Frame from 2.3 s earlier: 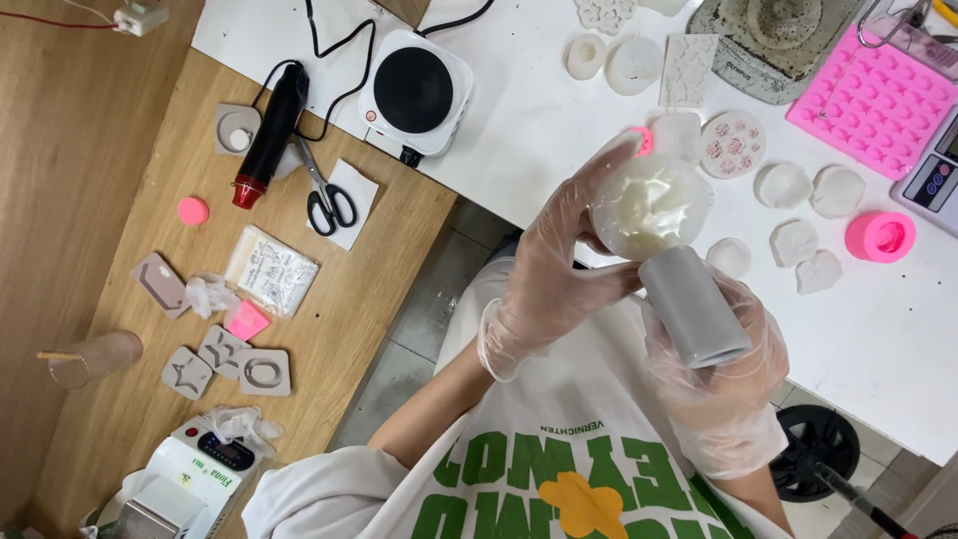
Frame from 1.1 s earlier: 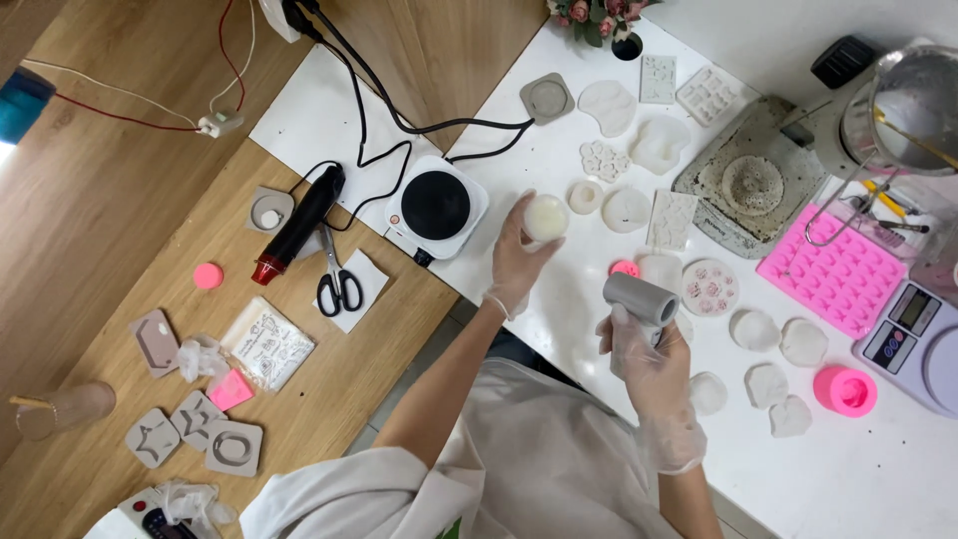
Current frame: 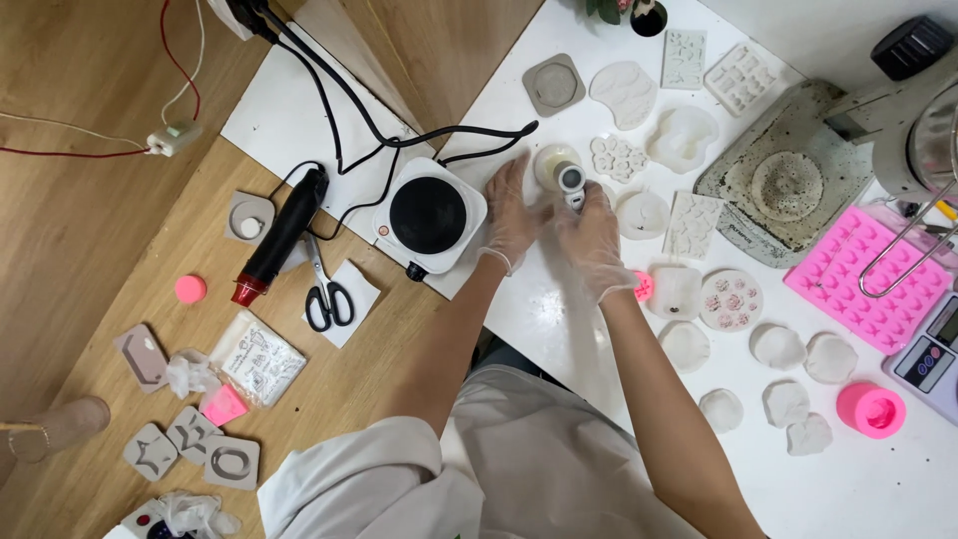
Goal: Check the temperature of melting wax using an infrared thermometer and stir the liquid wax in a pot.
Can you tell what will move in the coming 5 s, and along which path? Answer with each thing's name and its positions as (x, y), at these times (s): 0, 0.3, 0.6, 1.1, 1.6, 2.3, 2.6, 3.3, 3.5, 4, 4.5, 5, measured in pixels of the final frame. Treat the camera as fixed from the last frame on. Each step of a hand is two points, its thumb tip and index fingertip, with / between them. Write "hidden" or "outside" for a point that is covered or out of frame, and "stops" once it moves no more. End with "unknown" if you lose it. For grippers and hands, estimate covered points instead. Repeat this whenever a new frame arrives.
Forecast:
grey handheld fan-like device: (570, 187) (581, 187) (603, 232) (601, 344) (477, 371) (331, 366) (301, 386) (319, 384) (319, 384) (312, 400) (305, 396) (293, 418)
left hand: (555, 211)/(530, 150) (547, 218)/(547, 197) (567, 229)/(562, 200) (589, 329)/(582, 257) (504, 337)/(478, 308) (353, 337)/(332, 343) (325, 360)/(295, 375) (339, 363)/(296, 367) (341, 363)/(301, 366) (357, 375)/(310, 364) (327, 402)/(293, 403) (350, 373)/(294, 376)
right hand: (560, 204)/(577, 183) (555, 195)/(561, 192) (602, 223)/(600, 212) (607, 306)/(608, 281) (475, 402)/(490, 341) (472, 433)/(467, 397) (493, 417)/(488, 387) (606, 402)/(608, 380) (618, 401)/(616, 376) (652, 405)/(643, 375) (652, 390)/(644, 368) (785, 383)/(748, 350)

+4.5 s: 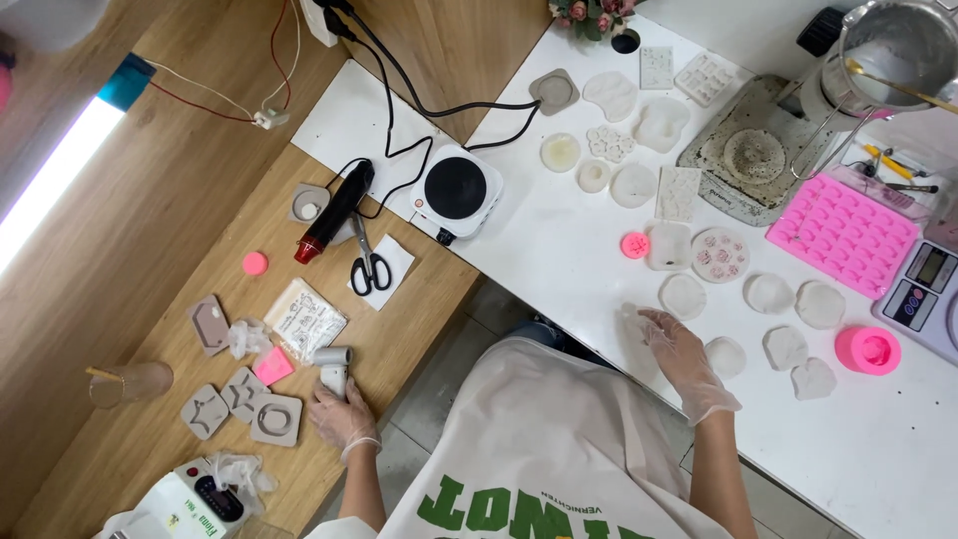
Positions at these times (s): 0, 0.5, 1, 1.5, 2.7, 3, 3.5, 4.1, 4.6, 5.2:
steel melting pot with wire handle: (892, 57) (892, 57) (885, 68) (901, 70) (565, 210) (555, 215) (509, 203) (505, 195) stops
long gold stirring spoon: (903, 87) (903, 87) (903, 87) (926, 103) (587, 219) (576, 224) (528, 209) stops
white electric hot plate with black burner: (455, 190) (455, 190) (455, 190) (455, 190) (455, 194) (482, 211) (494, 218) stops
left hand: (351, 381)/(320, 382) (378, 335)/(330, 333) (486, 284)/(446, 249) (421, 231)/(406, 228) (439, 216)/(449, 226) (479, 239)/(486, 243) (502, 255)/(515, 263) (518, 275)/(527, 271) (531, 264)/(516, 267) (533, 260)/(514, 262)
right hand: (648, 329)/(640, 319) (752, 284)/(722, 274) (846, 127)/(817, 125) (854, 188)/(815, 188) (587, 284)/(561, 295) (576, 286)/(550, 300) (528, 266)/(504, 279) (535, 261)/(504, 278) (579, 291)/(549, 302) (579, 290)/(549, 301)

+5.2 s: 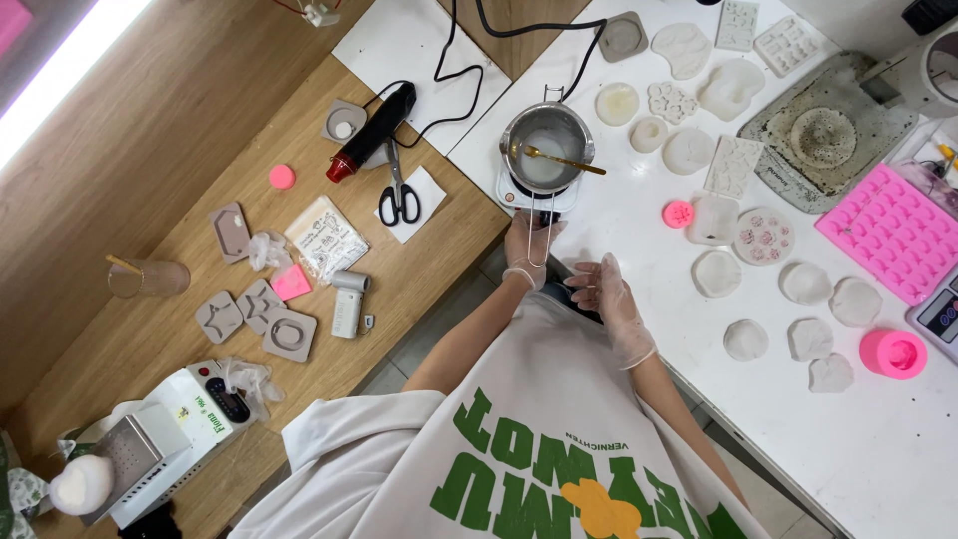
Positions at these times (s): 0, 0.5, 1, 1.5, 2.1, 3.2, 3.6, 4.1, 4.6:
long gold stirring spoon: (564, 160) (564, 160) (564, 160) (564, 160) (569, 166) (592, 131) (586, 157) stops
left hand: (567, 220)/(546, 220) (571, 231)/(546, 229) (563, 220)/(550, 226) (560, 221)/(551, 225) (521, 225)/(545, 230) (528, 231)/(511, 187) (522, 228)/(512, 184) stops
right hand: (611, 257)/(577, 264) (613, 260)/(579, 267) (616, 261)/(584, 268) (610, 261)/(580, 269) (605, 171)/(610, 180) (589, 134)/(587, 139) (620, 153)/(603, 152) (627, 148)/(609, 146) (616, 149)/(600, 147)

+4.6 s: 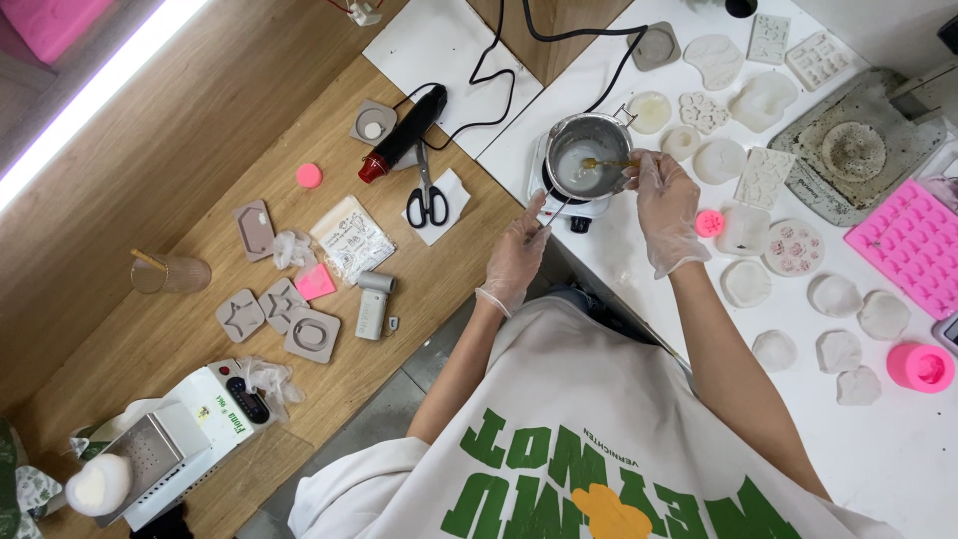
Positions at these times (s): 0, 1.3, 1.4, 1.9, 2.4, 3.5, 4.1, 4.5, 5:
right hand: (646, 158)/(630, 157) (647, 153)/(625, 157) (640, 157)/(618, 161) (649, 154)/(628, 159) (646, 157)/(624, 165) (641, 162)/(621, 168) (635, 162)/(613, 165) (643, 163)/(622, 168) (626, 162)/(608, 174)

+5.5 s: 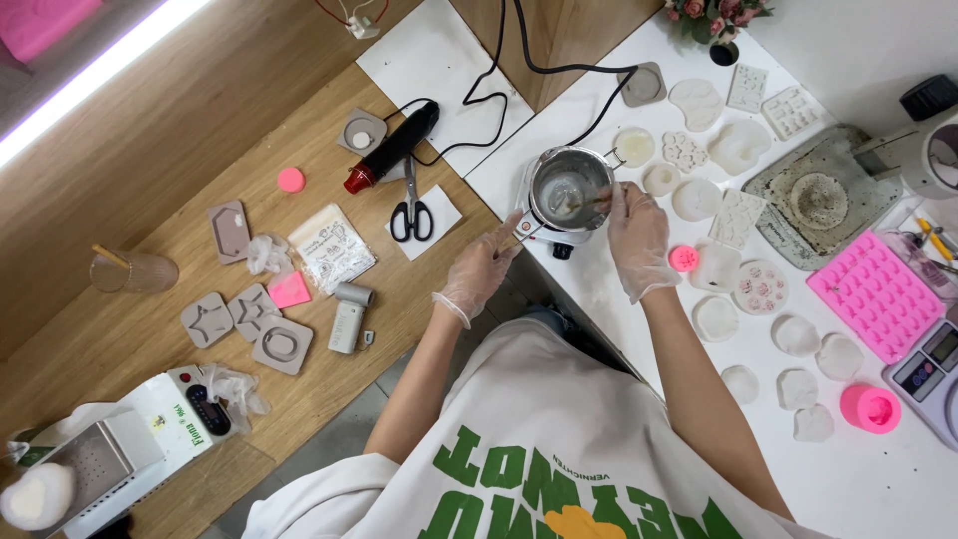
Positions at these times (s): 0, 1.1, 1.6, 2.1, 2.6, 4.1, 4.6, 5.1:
right hand: (615, 187)/(607, 198) (602, 188)/(599, 193) (596, 197)/(598, 198) (596, 194)/(601, 204) (589, 194)/(594, 200) (602, 197)/(598, 206) (580, 206)/(587, 224) (586, 204)/(593, 219)

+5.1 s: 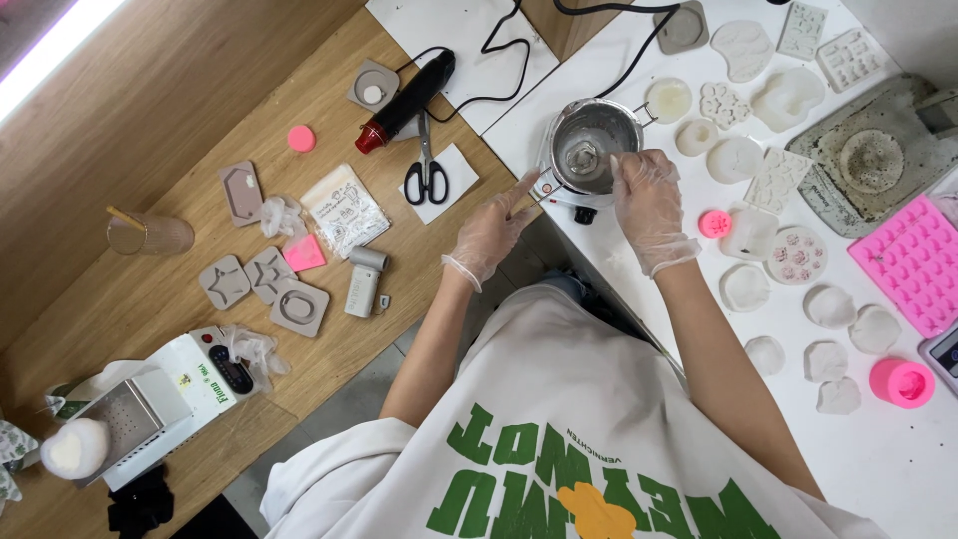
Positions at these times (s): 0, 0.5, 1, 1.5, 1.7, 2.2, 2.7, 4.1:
steel melting pot with wire handle: (596, 147) (594, 147) (594, 146) (592, 154) (594, 154) (595, 152) (597, 147) (592, 171)
long gold stirring spoon: (605, 160) (611, 146) (612, 158) (615, 165) (610, 165) (613, 167) (613, 162) (606, 180)
right hand: (611, 159)/(619, 176) (625, 150)/(626, 158) (624, 156)/(623, 162) (627, 164)/(632, 171) (616, 172)/(621, 176) (618, 179)/(620, 187) (622, 180)/(612, 168) (620, 195)/(614, 179)

